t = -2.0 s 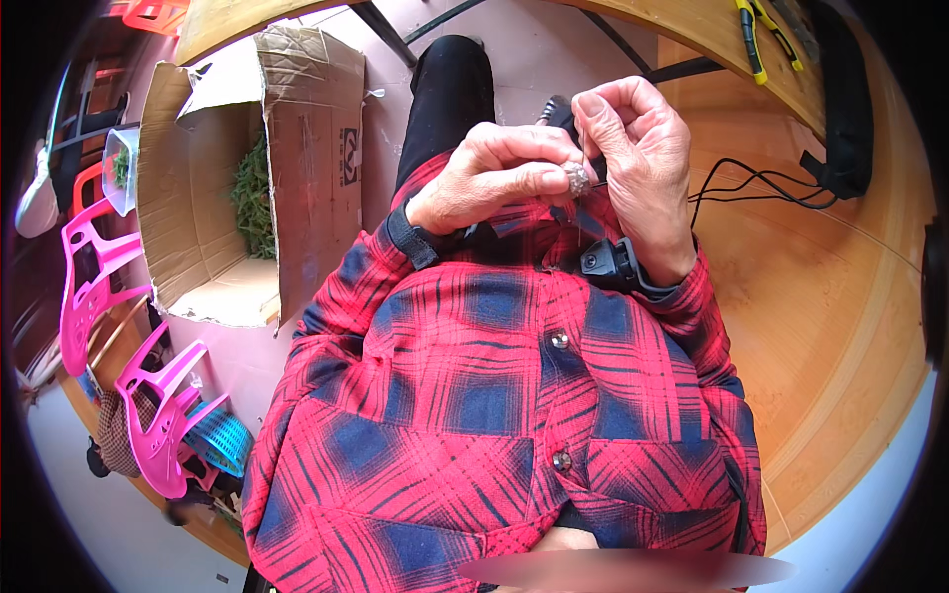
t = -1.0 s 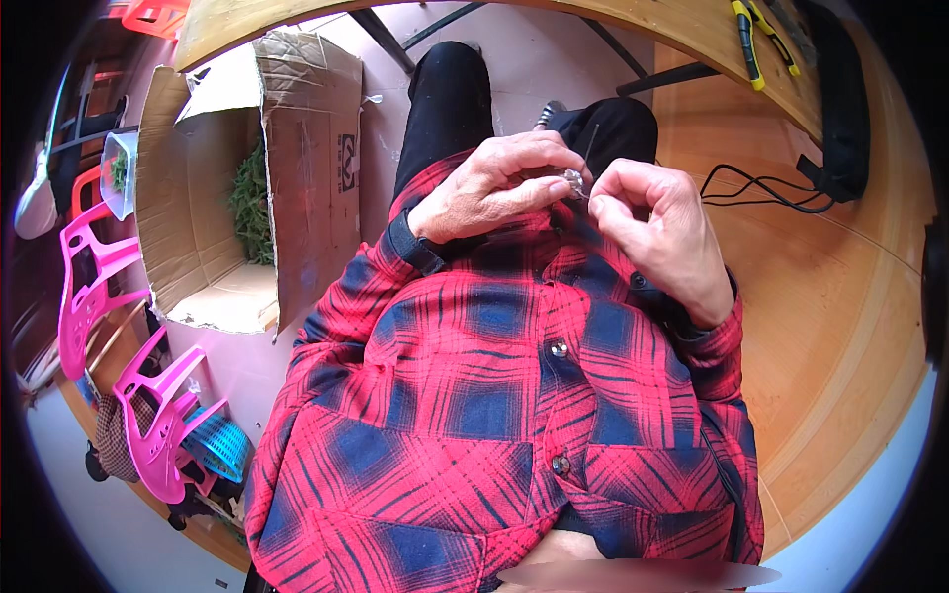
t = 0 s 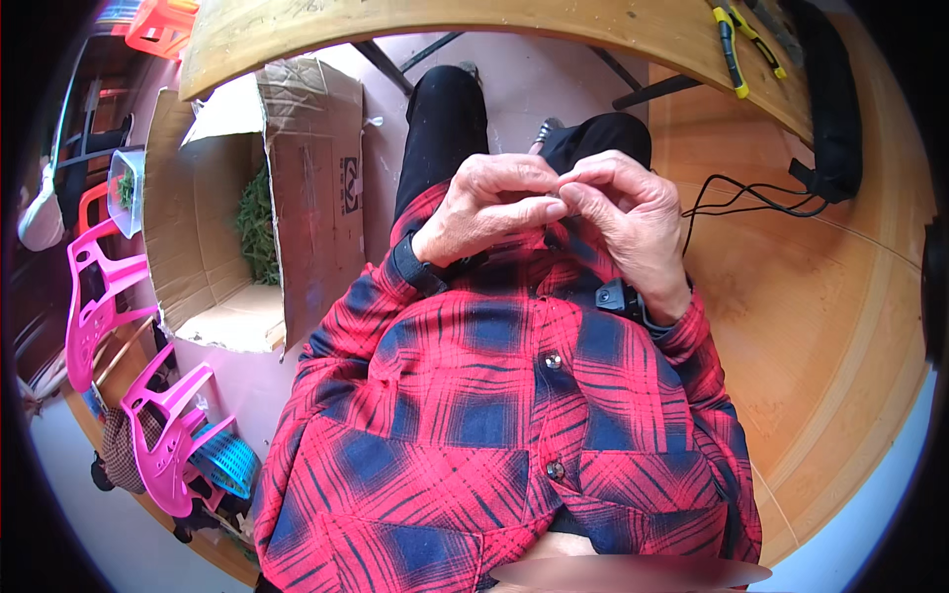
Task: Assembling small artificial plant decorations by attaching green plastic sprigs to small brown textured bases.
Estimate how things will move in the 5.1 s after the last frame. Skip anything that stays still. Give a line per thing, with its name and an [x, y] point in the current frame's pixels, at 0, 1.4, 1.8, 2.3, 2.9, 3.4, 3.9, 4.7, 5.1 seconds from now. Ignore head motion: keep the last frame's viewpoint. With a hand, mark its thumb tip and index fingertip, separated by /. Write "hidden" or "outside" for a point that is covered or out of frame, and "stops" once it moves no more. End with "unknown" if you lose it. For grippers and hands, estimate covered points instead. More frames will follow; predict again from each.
small brown pine cone with wire: [556, 197] [486, 149] [502, 157] [507, 160] [507, 163] [512, 154] [538, 138] [547, 144] [544, 130]
yellow and black needle-nose pliers: [740, 39] [709, 83] [594, 208] [590, 216] [583, 222] [590, 214] [610, 209] [619, 215] [615, 203]
left hand: [557, 211]/[564, 199] [485, 150]/[502, 146] [511, 165]/[521, 154] [516, 174]/[515, 153] [513, 176]/[517, 149] [516, 170]/[523, 138] [519, 148]/[537, 116] [540, 171]/[544, 129] [531, 139]/[530, 116]
right hand: [565, 188]/[565, 184] [713, 112]/[693, 38] [616, 223]/[578, 157] [610, 226]/[572, 162] [592, 235]/[568, 173] [591, 229]/[574, 166] [606, 224]/[594, 163] [616, 227]/[605, 166] [611, 225]/[589, 168]

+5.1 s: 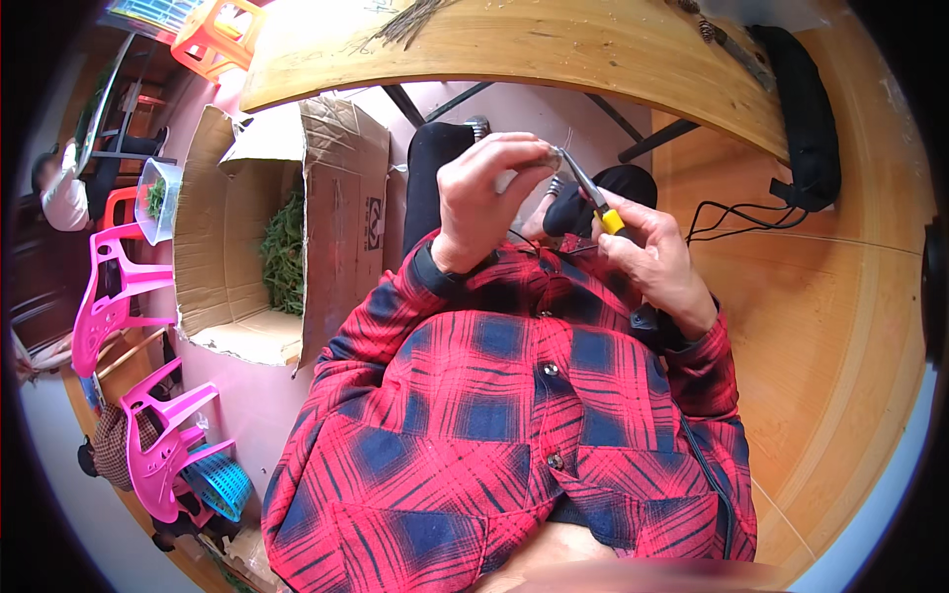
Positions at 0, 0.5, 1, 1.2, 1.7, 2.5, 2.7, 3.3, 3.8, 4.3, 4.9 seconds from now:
small brown pine cone with wire: [550, 157] [525, 142] [544, 155] [555, 169] [560, 187] [555, 220] [560, 203] [612, 53] [612, 52] [606, 55] [618, 92]
yellow and black needle-nose pliers: [609, 219] [690, 62] [704, 67] stops
left hand: [540, 165]/[539, 145] [498, 139]/[533, 138] [508, 142]/[545, 156] [527, 155]/[561, 171] [553, 197]/[558, 171] [554, 185]/[544, 179] [548, 171]/[542, 167] [504, 116]/[506, 119] outside outside [503, 9]/[526, 16]
right hand: [607, 240]/[588, 192] [688, 65]/[689, 38] [586, 148]/[576, 117] [580, 169]/[577, 153] [573, 175]/[577, 178] [561, 180]/[560, 186] [567, 165]/[563, 172] [622, 26]/[614, 25] [616, 25]/[612, 25] [609, 24]/[604, 26] [639, 57]/[627, 55]

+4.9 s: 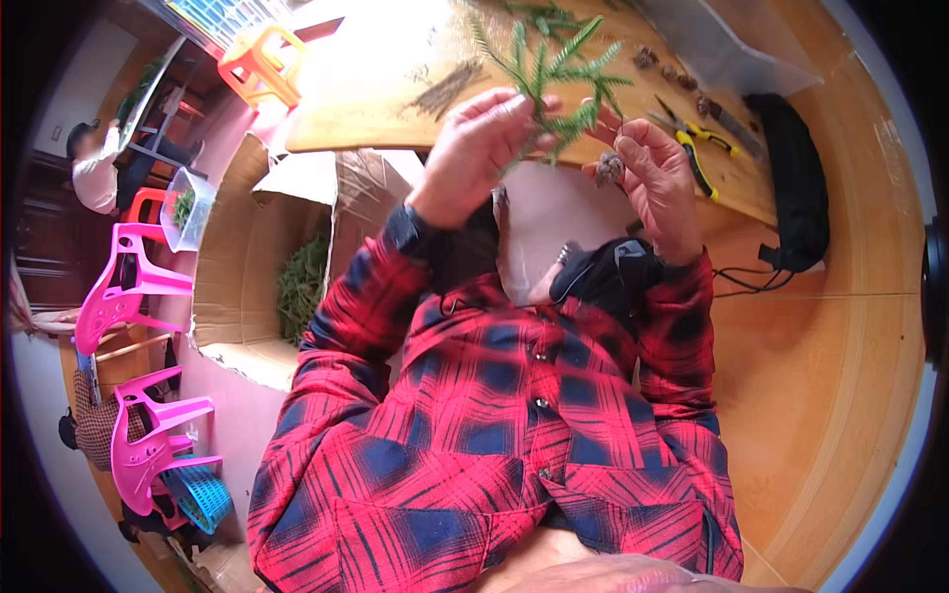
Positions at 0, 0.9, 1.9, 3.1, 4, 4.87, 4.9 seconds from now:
small brown pine cone with wire: [608, 169] [607, 262] [605, 259] [583, 254] [583, 271] [587, 277] [587, 278]
green plastic fir sprig: [549, 82] [569, 194] [586, 217] [576, 204] [562, 242] stops
left hand: [514, 96]/[533, 102] [536, 212]/[551, 212] [557, 229]/[576, 208] [561, 231]/[570, 225] [546, 233]/[547, 232] [552, 244]/[555, 231] [552, 244]/[555, 231]
right hand: [626, 137]/[617, 136] [622, 227]/[609, 226] [619, 231]/[606, 223] [607, 231]/[590, 224] [589, 250]/[588, 252] stops

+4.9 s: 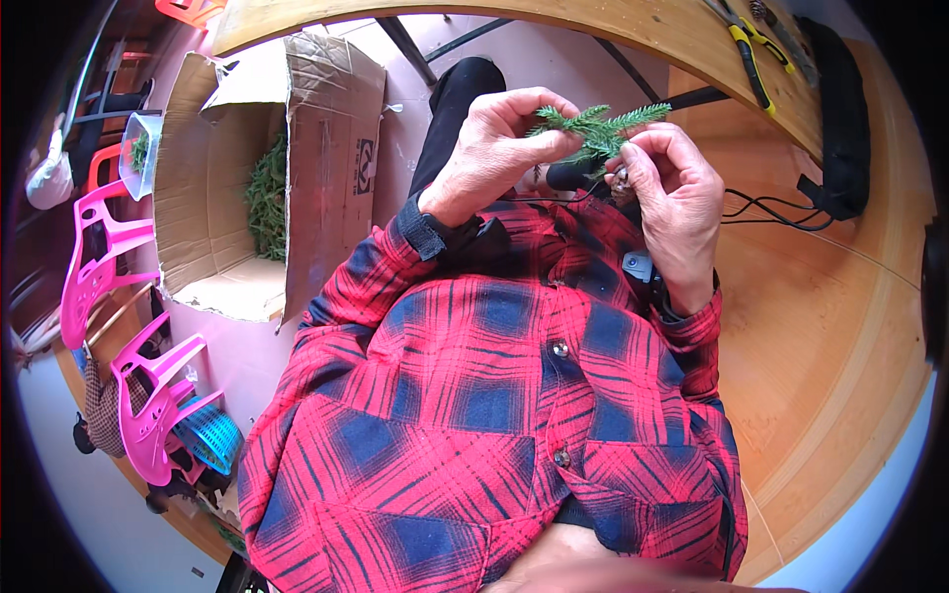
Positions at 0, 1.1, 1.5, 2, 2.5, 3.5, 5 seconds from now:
green plastic fir sprig: [596, 130] [599, 118] [591, 109] [596, 111] [589, 107] [430, 123] [381, 155]
left hand: [576, 136]/[579, 118] [563, 113]/[567, 114] [561, 111]/[562, 105] [575, 135]/[569, 121] [568, 149]/[579, 134] [419, 139]/[413, 134] [365, 171]/[364, 169]
right hand: [626, 147]/[624, 142] [641, 139]/[640, 137] [632, 154]/[636, 159] [603, 134]/[611, 129] [606, 139]/[612, 131] [615, 177]/[614, 162] [577, 251]/[571, 232]

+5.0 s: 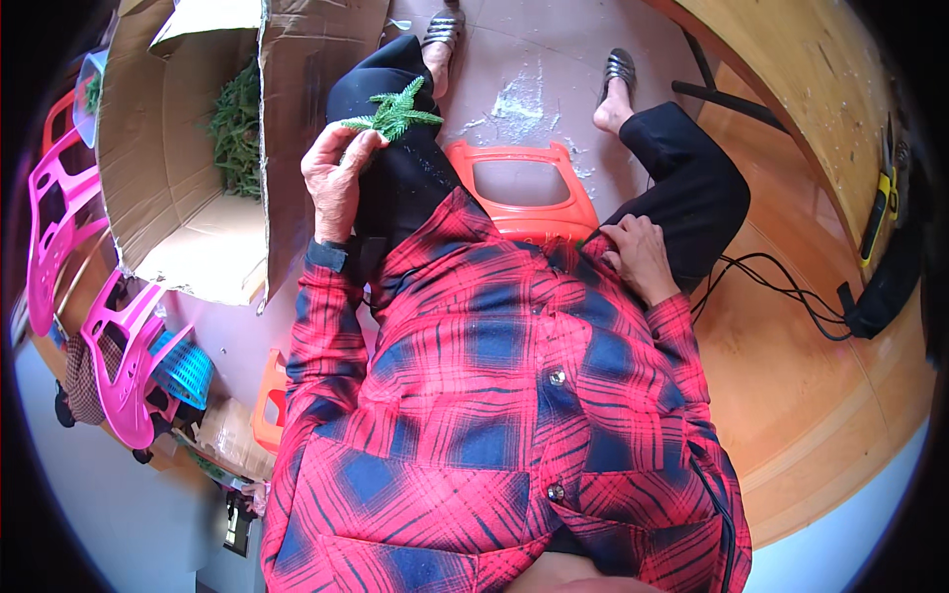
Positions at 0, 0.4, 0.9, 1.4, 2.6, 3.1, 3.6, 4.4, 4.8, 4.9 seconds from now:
green plastic fir sprig: [394, 116] [318, 160] [254, 288] [259, 299] [334, 214] [361, 203] [271, 145] [261, 134] stops
left hand: [371, 137]/[369, 133] [294, 188]/[291, 180] [245, 318]/[245, 312] [257, 322]/[259, 315] [363, 243]/[353, 236] [370, 233]/[363, 224] [294, 164]/[288, 153] [286, 152]/[276, 141] stops
right hand: [606, 253]/[604, 231] [600, 252]/[595, 228] [616, 229]/[607, 209] [593, 255]/[582, 232] [532, 129]/[525, 121] [530, 150]/[523, 142] [539, 165]/[541, 162] [473, 107]/[465, 98] [437, 87]/[425, 77] [432, 86]/[420, 73]

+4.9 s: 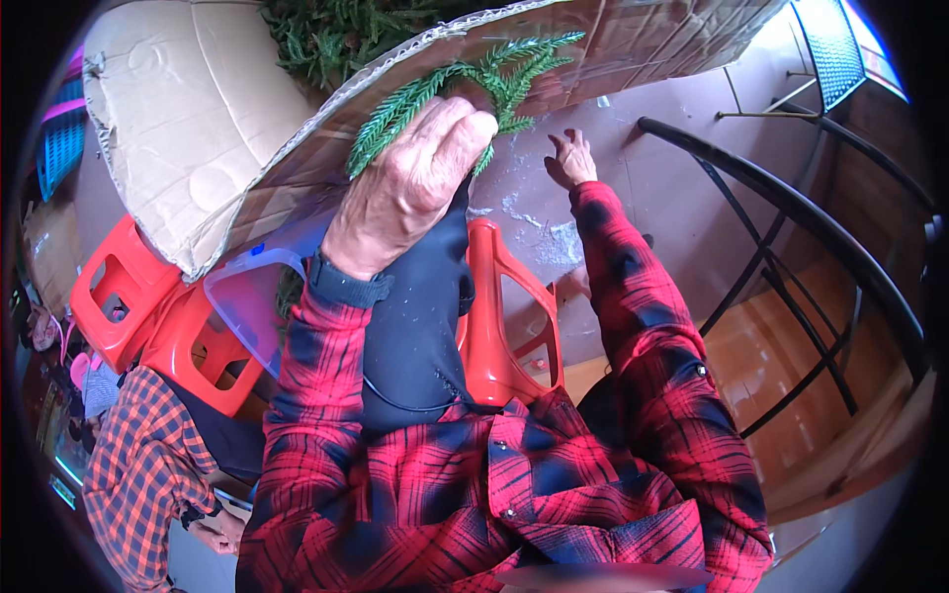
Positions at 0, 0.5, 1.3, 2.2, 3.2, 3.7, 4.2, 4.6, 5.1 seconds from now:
small brown pine cone with wire: hidden hidden [576, 370] [650, 555] [634, 564] [641, 577] [646, 577] [640, 580] [635, 588]
green plastic fir sprig: [482, 80] [488, 88] [604, 308] [665, 553] [673, 564] [670, 571] [685, 569] [681, 575] [670, 582]
left hand: [465, 152]/[484, 122] [457, 156]/[485, 123] [603, 341]/[630, 314] [651, 566]/[687, 538] [667, 567]/[677, 562] [661, 570]/[669, 567] [668, 566]/[677, 568] [657, 573]/[668, 578] [641, 580]/[653, 583]
right hand: [547, 159]/[549, 134] [543, 140]/[542, 120] [614, 394]/[608, 389] [666, 554]/[668, 550] [655, 561]/[655, 561] [658, 575]/[659, 575] [670, 573]/[673, 572] [665, 578]/[667, 575] [660, 584]/[664, 587]

